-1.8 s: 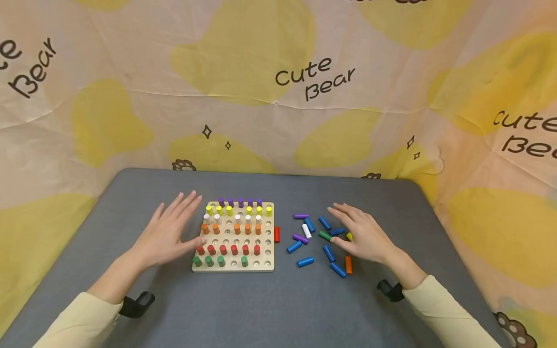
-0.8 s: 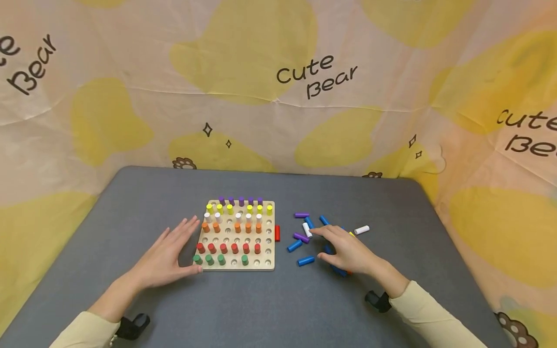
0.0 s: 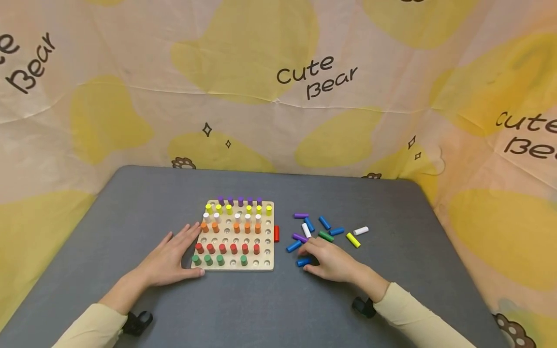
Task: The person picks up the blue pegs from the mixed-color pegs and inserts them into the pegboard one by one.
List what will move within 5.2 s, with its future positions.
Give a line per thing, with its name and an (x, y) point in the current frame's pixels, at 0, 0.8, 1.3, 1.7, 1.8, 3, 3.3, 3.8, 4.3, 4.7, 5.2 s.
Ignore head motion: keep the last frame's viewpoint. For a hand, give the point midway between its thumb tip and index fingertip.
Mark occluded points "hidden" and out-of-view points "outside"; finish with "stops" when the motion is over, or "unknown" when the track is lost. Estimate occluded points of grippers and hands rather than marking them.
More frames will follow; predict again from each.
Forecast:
blue peg: (304, 262) (304, 262) (302, 261) (298, 259) (297, 256) (271, 231) (261, 231) (241, 227) (223, 228) (213, 230) (205, 233)
right hand: (297, 263) (295, 265) (294, 264) (290, 262) (289, 259) (267, 235) (257, 233) (235, 229) (216, 230) (206, 230) (198, 234)

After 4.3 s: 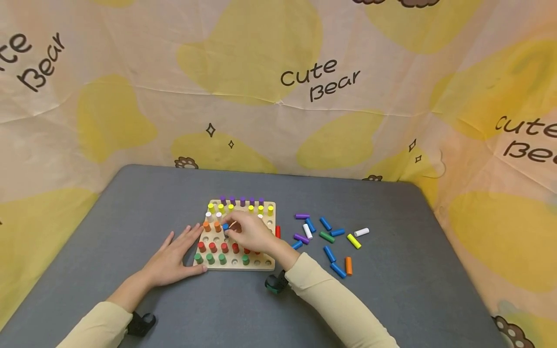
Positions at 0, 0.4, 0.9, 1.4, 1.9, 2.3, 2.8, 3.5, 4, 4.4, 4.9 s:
blue peg: (225, 227) (216, 228) (208, 232) (205, 233) stops
right hand: (219, 229) (209, 229) (201, 232) (199, 232) (198, 233) (204, 230) (215, 231) (248, 228) (274, 234) (284, 237) (288, 243)

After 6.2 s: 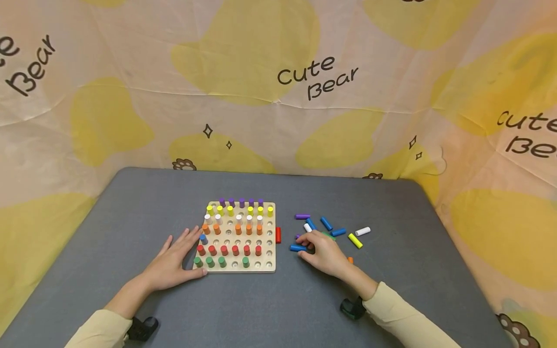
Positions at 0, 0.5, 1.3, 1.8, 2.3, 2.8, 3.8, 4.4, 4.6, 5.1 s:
blue peg: (298, 248) (298, 249) (297, 249) (294, 242) (288, 237) (278, 235) (255, 233) (241, 228) (236, 228) (226, 231)
right hand: (294, 249) (293, 250) (293, 251) (290, 245) (284, 240) (274, 238) (249, 236) (235, 231) (230, 231) (219, 232)

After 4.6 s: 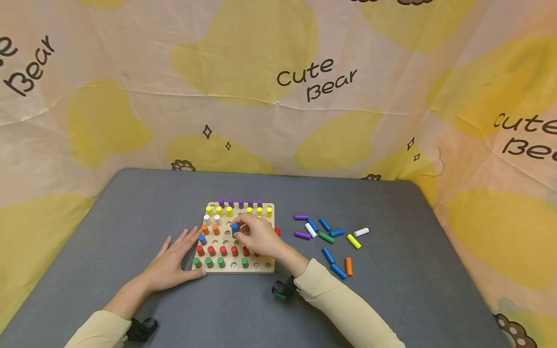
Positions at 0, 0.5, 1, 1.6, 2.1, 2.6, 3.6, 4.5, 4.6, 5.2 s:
blue peg: (235, 229) (225, 231) (217, 235) (214, 236) stops
right hand: (229, 232) (218, 233) (211, 235) (208, 237) (208, 237) (209, 236) (239, 228) (285, 237) (292, 240) (319, 252)

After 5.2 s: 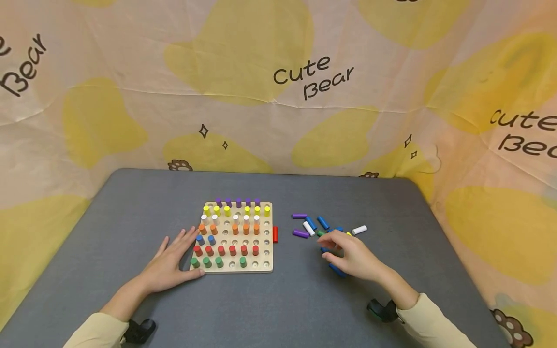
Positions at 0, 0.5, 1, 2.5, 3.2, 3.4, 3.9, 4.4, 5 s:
blue peg: (337, 271) (337, 271) (335, 268) (334, 270) (333, 271) (333, 269) (326, 259) (310, 251) (290, 237)
right hand: (317, 251) (332, 262) (334, 268) (333, 273) (331, 274) (330, 271) (321, 262) (306, 256) (285, 240)

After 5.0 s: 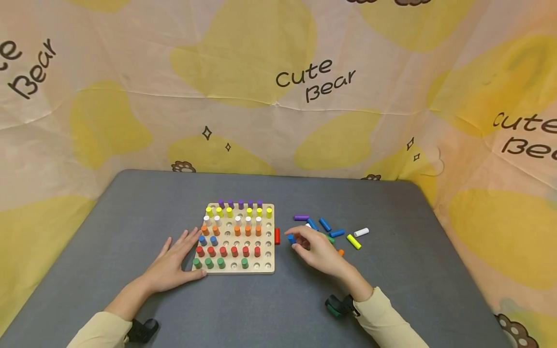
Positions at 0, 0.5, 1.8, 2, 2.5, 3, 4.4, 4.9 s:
blue peg: (292, 239) (279, 236) (242, 232) (238, 232) (230, 234) (226, 237) stops
right hand: (286, 241) (273, 240) (235, 233) (231, 233) (224, 235) (219, 237) (218, 237) (224, 233)

